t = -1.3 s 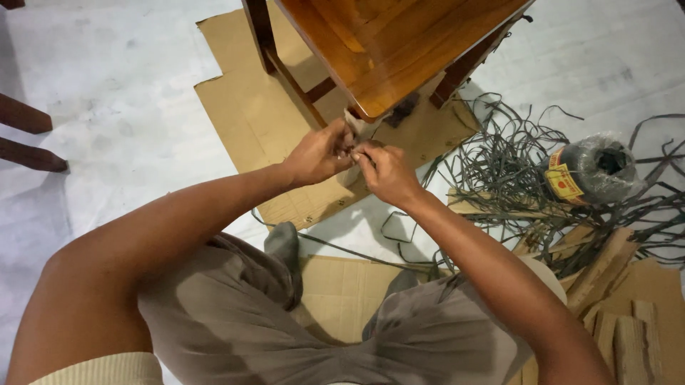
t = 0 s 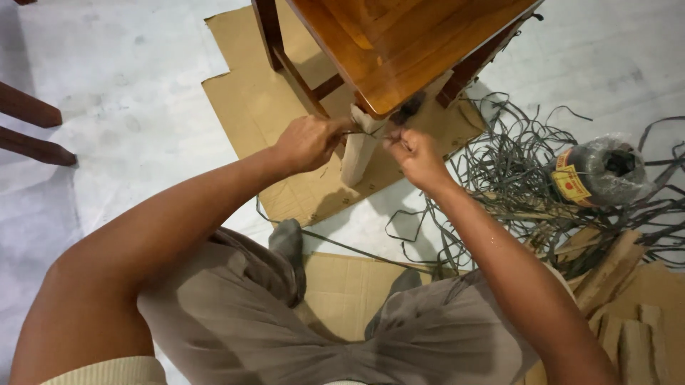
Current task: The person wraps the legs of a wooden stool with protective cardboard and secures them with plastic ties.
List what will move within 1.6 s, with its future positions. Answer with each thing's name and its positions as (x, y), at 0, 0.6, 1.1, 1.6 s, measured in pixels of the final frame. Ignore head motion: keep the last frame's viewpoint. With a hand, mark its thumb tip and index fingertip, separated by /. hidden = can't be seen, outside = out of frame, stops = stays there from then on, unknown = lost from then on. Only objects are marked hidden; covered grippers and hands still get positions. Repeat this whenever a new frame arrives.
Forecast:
left hand: (343, 136)/(355, 130) (353, 149)/(353, 143) (352, 144)/(361, 131) (359, 141)/(356, 134)
right hand: (390, 145)/(386, 143) (368, 147)/(362, 133) (368, 149)/(365, 142) (374, 144)/(373, 142)

